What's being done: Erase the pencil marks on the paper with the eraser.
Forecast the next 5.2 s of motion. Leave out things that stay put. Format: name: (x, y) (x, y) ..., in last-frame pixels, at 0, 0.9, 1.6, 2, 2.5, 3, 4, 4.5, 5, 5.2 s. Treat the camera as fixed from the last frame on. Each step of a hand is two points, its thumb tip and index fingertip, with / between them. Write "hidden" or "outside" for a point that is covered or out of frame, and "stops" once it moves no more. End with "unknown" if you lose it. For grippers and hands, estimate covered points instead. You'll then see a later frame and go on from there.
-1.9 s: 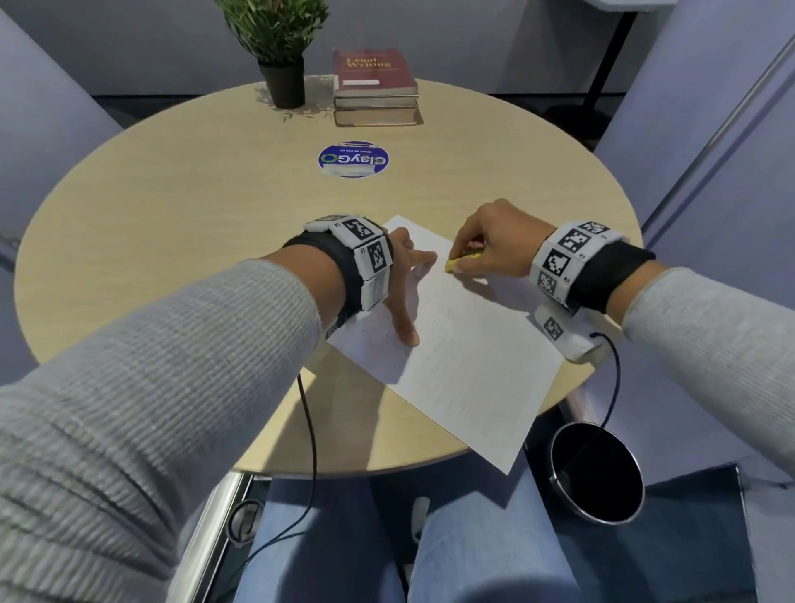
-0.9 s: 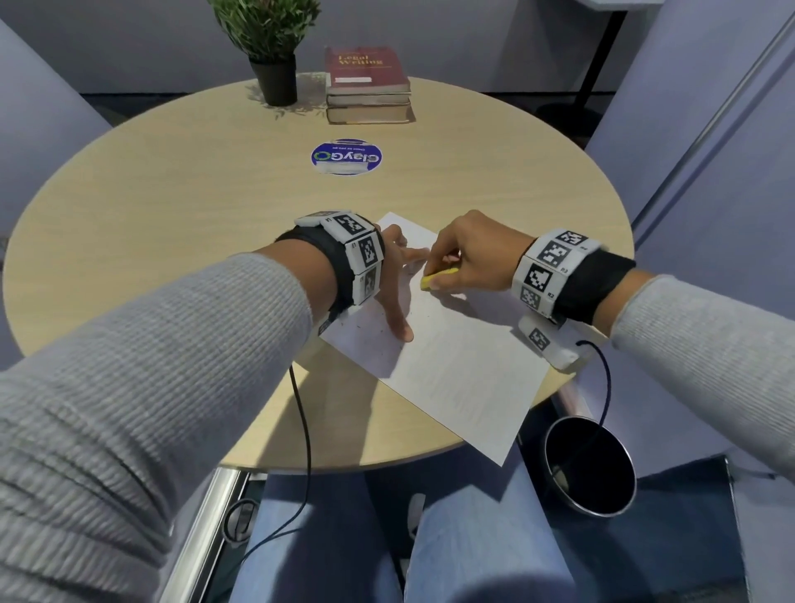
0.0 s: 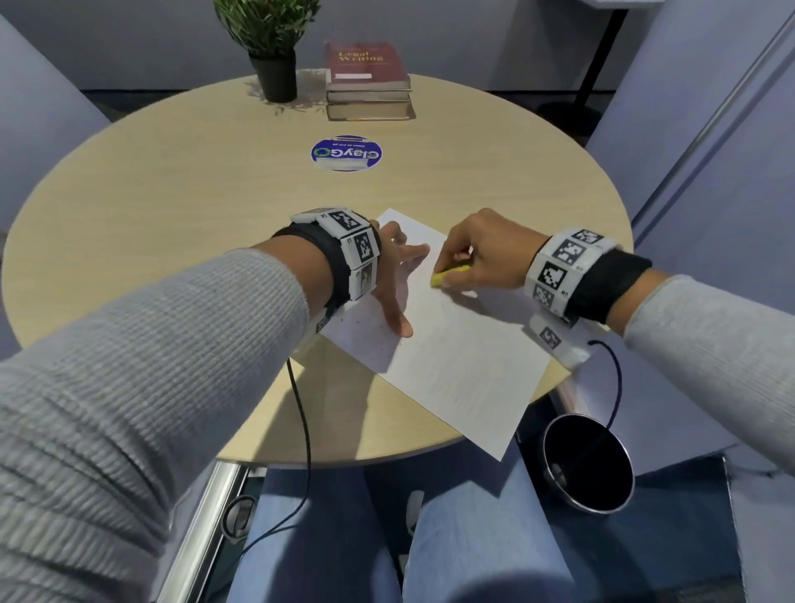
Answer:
yellow eraser: (447, 275) (444, 289) (458, 251) (455, 269) (468, 262) (452, 279) (455, 279) (453, 285) (423, 302) (440, 266)
left hand: (425, 347)/(425, 251) (411, 328)/(422, 246) (413, 330)/(425, 244) (413, 328)/(424, 246) (413, 331)/(422, 250) (413, 327)/(426, 244) (412, 332)/(421, 249) (413, 334)/(420, 253) (410, 333)/(423, 265) (411, 320)/(426, 243)
right hand: (434, 282)/(436, 278) (432, 296)/(434, 292) (448, 256)/(452, 253) (443, 275)/(446, 272) (457, 268)/(461, 266) (437, 286)/(442, 282) (439, 288)/(443, 282) (439, 292)/(444, 288) (412, 307)/(414, 304) (428, 272)/(428, 264)

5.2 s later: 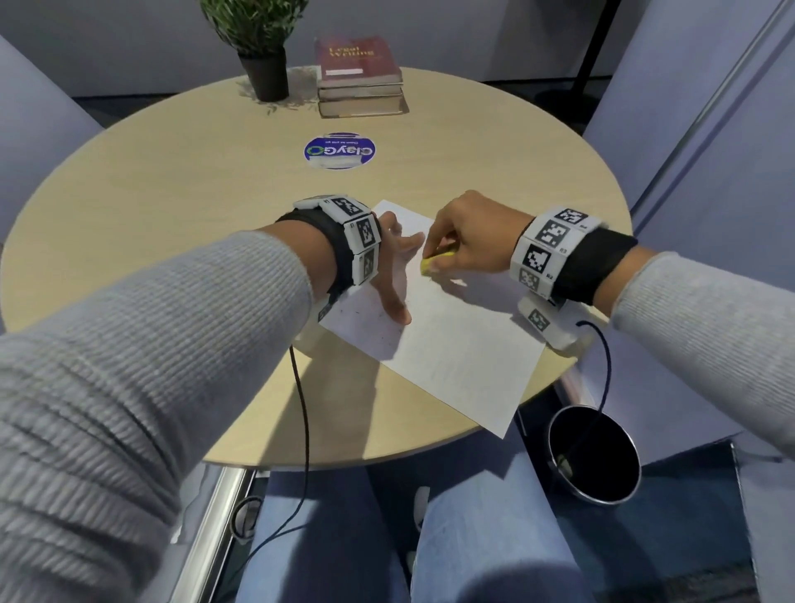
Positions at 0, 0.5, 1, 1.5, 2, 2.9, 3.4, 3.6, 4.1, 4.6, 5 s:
yellow eraser: (436, 261) (425, 264) (422, 300) (424, 268) (416, 306) (422, 299) (417, 295) (426, 279) (420, 305) (436, 271) (442, 265)
white sheet of paper: (440, 313) (423, 276) (428, 274) (416, 265) stops
left hand: (409, 317)/(422, 239) (387, 307)/(412, 227) (390, 324)/(432, 257) (390, 323)/(405, 244) (389, 324)/(405, 244) stops
right hand: (424, 268)/(424, 260) (416, 269)/(419, 265) (412, 305)/(417, 303) (412, 274)/(416, 271) (407, 315)/(407, 309) (415, 305)/(409, 300) (409, 303)/(406, 298) (416, 290)/(412, 284) (410, 313)/(409, 308) (425, 280)/(424, 276) (430, 275)/(430, 270)

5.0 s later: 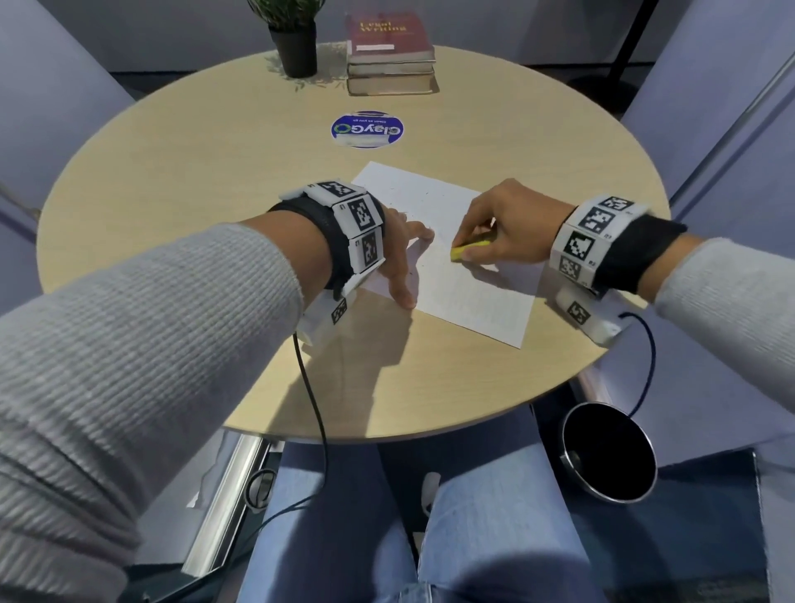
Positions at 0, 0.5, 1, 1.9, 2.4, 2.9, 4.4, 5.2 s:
yellow eraser: (468, 249) (459, 285) (466, 248) (464, 259) (456, 296) (473, 245) (481, 246) (467, 290)
left hand: (409, 306)/(424, 227) (425, 312)/(447, 227) (427, 306)/(449, 223) (421, 306)/(445, 223) (422, 304)/(442, 223) (416, 304)/(442, 228) (428, 306)/(445, 223) (431, 307)/(457, 224)
right hand: (456, 258)/(456, 254) (449, 295)/(447, 287) (455, 256)/(454, 252) (453, 270)/(448, 262) (444, 308)/(443, 302) (462, 253)/(460, 248) (471, 252)/(471, 247) (456, 300)/(453, 292)

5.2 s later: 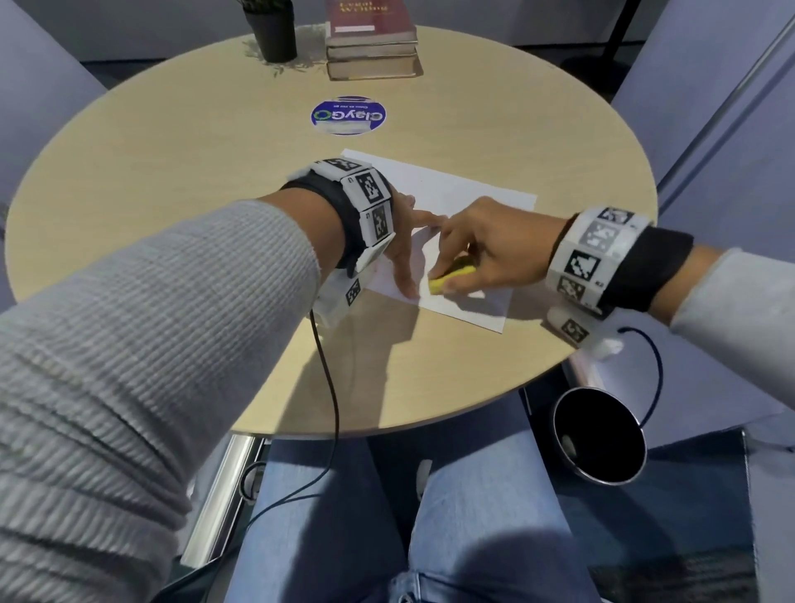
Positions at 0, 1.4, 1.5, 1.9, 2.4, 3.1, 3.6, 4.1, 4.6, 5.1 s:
yellow eraser: (448, 280) (449, 277) (466, 246) (465, 241) (446, 292) (458, 292) (465, 256) (467, 219) (468, 223) (444, 280)
left hand: (413, 298)/(440, 212) (409, 295)/(439, 211) (411, 296)/(441, 211) (411, 296)/(439, 211) (411, 294)/(440, 208) (410, 295)/(438, 211) (411, 296)/(439, 212) (418, 282)/(446, 198) (415, 282)/(443, 201) (411, 278)/(439, 202)
right hand: (437, 290)/(434, 283) (438, 286)/(436, 281) (455, 255)/(451, 249) (453, 250)/(454, 244) (438, 301)/(435, 296) (449, 301)/(445, 295) (452, 265)/(449, 257) (459, 227)/(457, 224) (457, 235)/(457, 230) (435, 290)/(435, 286)

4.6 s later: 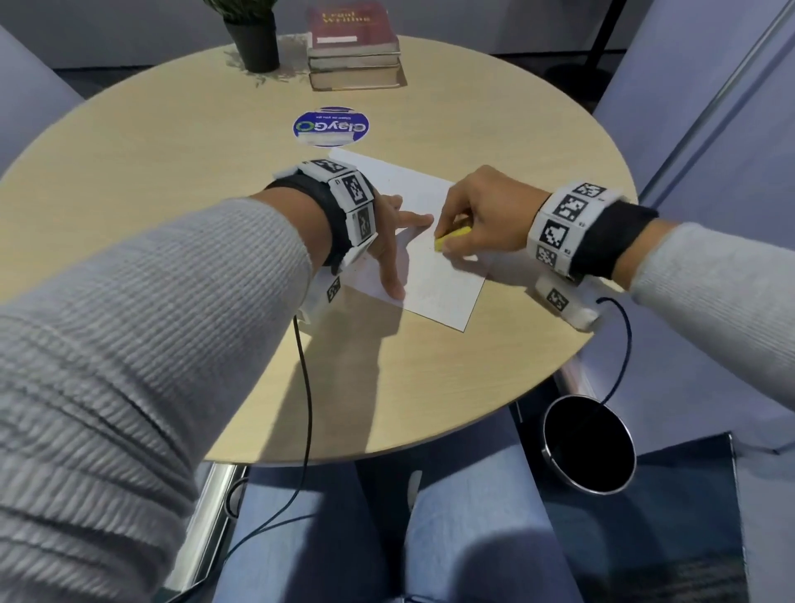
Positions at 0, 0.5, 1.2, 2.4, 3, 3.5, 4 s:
yellow eraser: (451, 237) (427, 296) (439, 281) (470, 234) (449, 283) (452, 280) (446, 267)
left hand: (399, 297)/(426, 214) (394, 293)/(422, 214) (399, 295)/(424, 213) (411, 305)/(440, 216) stops
right hand: (440, 250)/(440, 244) (417, 307)/(418, 302) (425, 292)/(424, 287) (458, 242)/(457, 237) (438, 292)/(434, 286) (440, 289)/(436, 284) (432, 276)/(429, 270)

